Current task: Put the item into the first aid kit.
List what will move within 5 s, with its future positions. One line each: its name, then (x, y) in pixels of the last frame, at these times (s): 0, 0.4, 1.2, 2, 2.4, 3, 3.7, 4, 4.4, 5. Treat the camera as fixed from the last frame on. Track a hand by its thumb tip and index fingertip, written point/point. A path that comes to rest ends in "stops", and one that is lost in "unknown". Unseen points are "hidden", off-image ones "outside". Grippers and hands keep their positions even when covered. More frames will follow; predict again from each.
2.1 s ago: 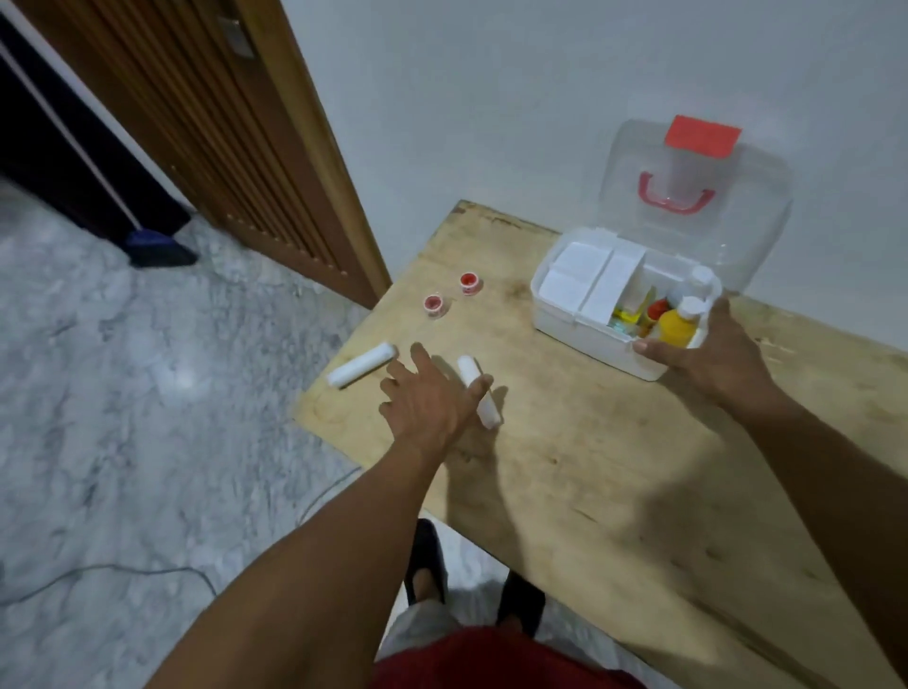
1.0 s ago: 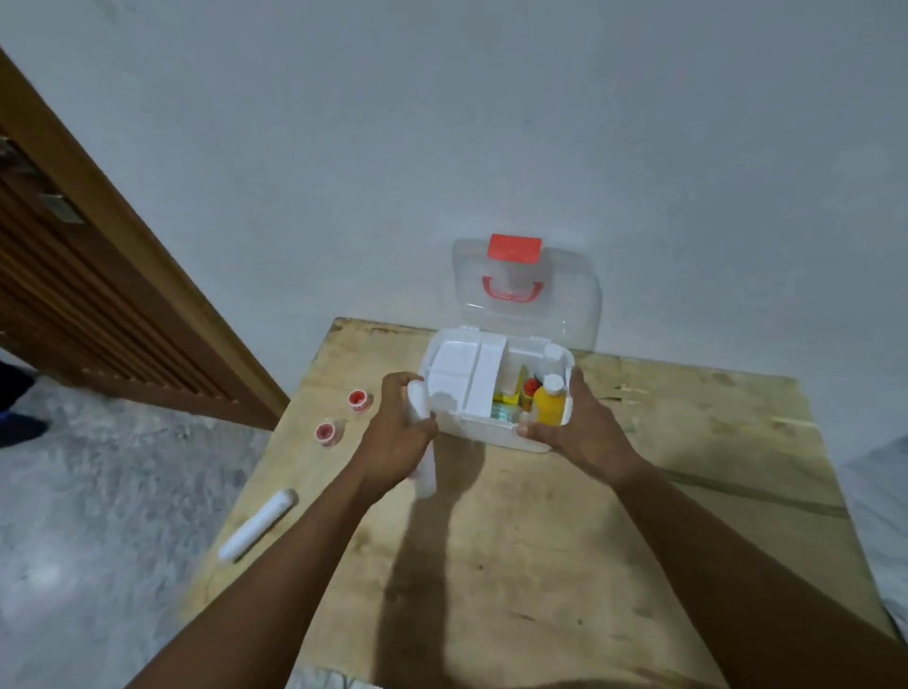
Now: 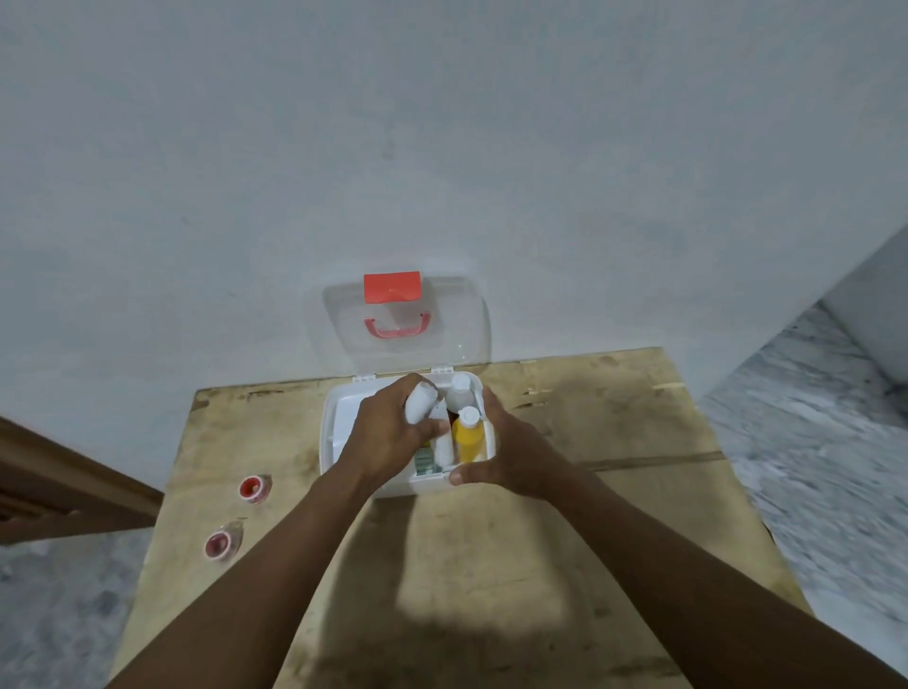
white gauze roll: (428, 415) (449, 427) (434, 408) (456, 449) stops
white gauze roll: outside outside outside outside outside outside (171, 671) (228, 589) (362, 429) (389, 421)
left hand: (445, 419)/(437, 399) (463, 445)/(456, 427) (436, 399)/(434, 359) (448, 437)/(461, 431) (440, 439)/(458, 420) (329, 554)/(337, 518) (171, 676)/(177, 631) (228, 624)/(222, 562) (374, 455)/(357, 401) (404, 425)/(381, 378)

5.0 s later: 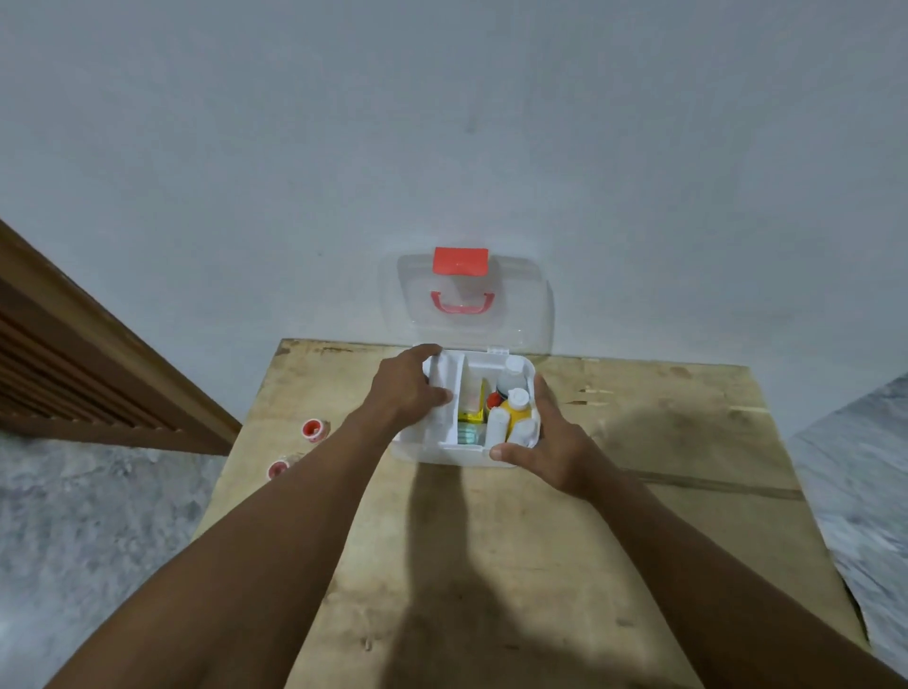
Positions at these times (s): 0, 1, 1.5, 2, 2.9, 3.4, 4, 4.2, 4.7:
red and white tape roll: (314, 429) (314, 429) (314, 429) (321, 423) (406, 365) (418, 368) stops
red and white tape roll: (278, 470) (278, 470) (278, 470) hidden hidden hidden (398, 400) (398, 405) (408, 411)
left hand: (452, 396)/(438, 349) (386, 438)/(384, 407) (267, 491)/(259, 464) (324, 435)/(325, 406) (416, 372)/(413, 355) (424, 374)/(418, 361) (421, 411)/(411, 357) (411, 416)/(403, 354) (422, 426)/(416, 364)

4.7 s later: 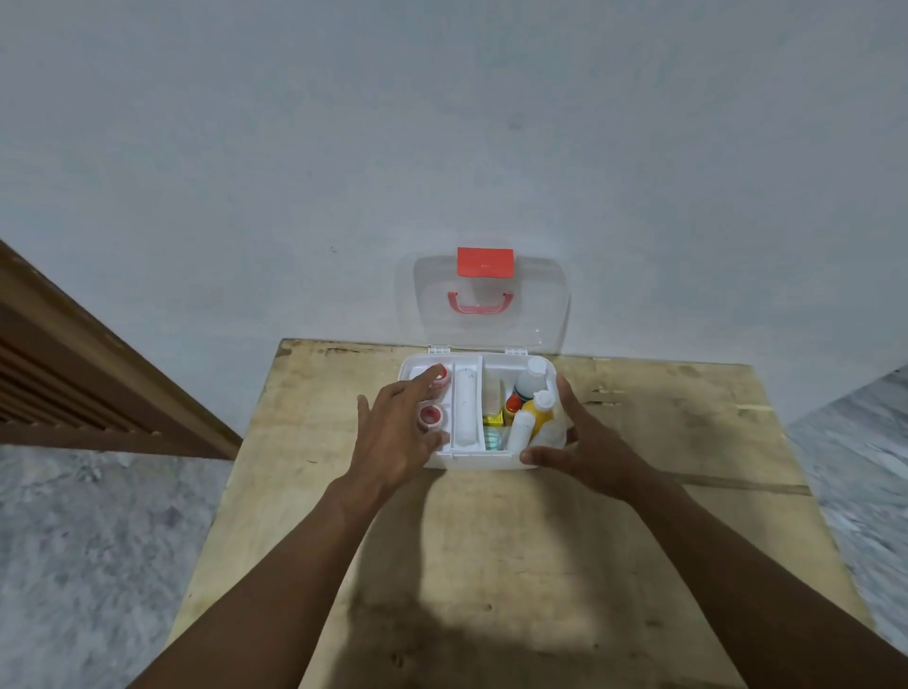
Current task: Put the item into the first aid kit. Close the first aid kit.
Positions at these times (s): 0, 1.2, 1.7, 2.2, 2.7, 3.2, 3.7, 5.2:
left hand: (447, 432)/(439, 368) (471, 439)/(437, 373) (469, 443)/(432, 375) (466, 457)/(429, 400) (466, 453)/(409, 391) (467, 463)/(419, 381) (459, 495)/(417, 380) (465, 448)/(408, 388)
right hand: (517, 455)/(547, 368) (520, 298)/(532, 244) (495, 277)/(504, 269) (495, 434)/(504, 425) (491, 455)/(501, 435) (490, 458)/(500, 436) (479, 486)/(503, 467) (492, 446)/(543, 409)

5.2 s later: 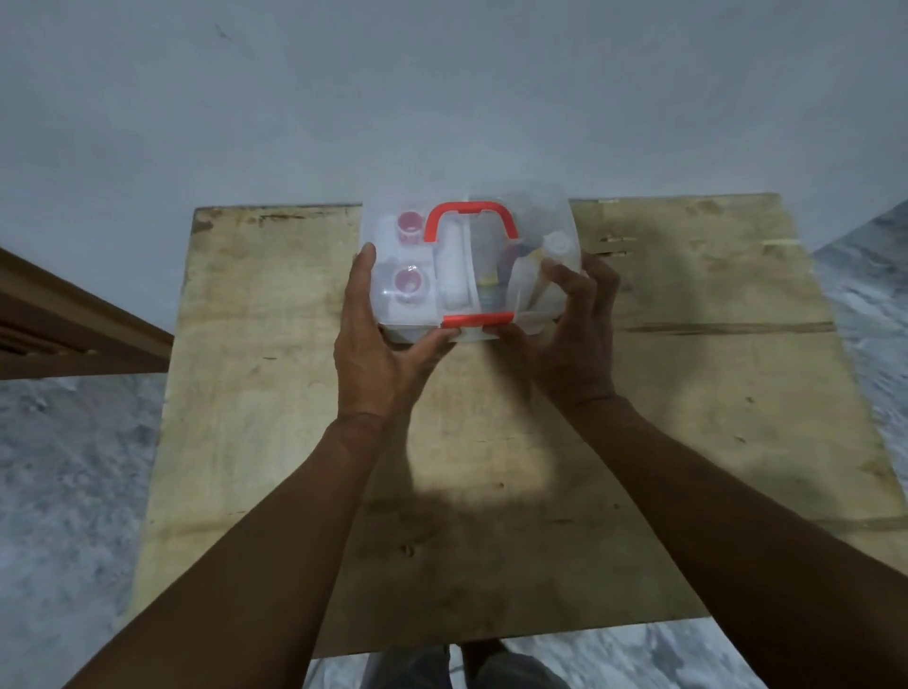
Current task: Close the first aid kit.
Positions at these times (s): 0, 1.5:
plastic first aid kit with clear lid and red handle: (471, 261) (466, 203)
left hand: (461, 318)/(376, 250) (459, 253)/(387, 181)
right hand: (492, 314)/(555, 260) (488, 267)/(551, 180)

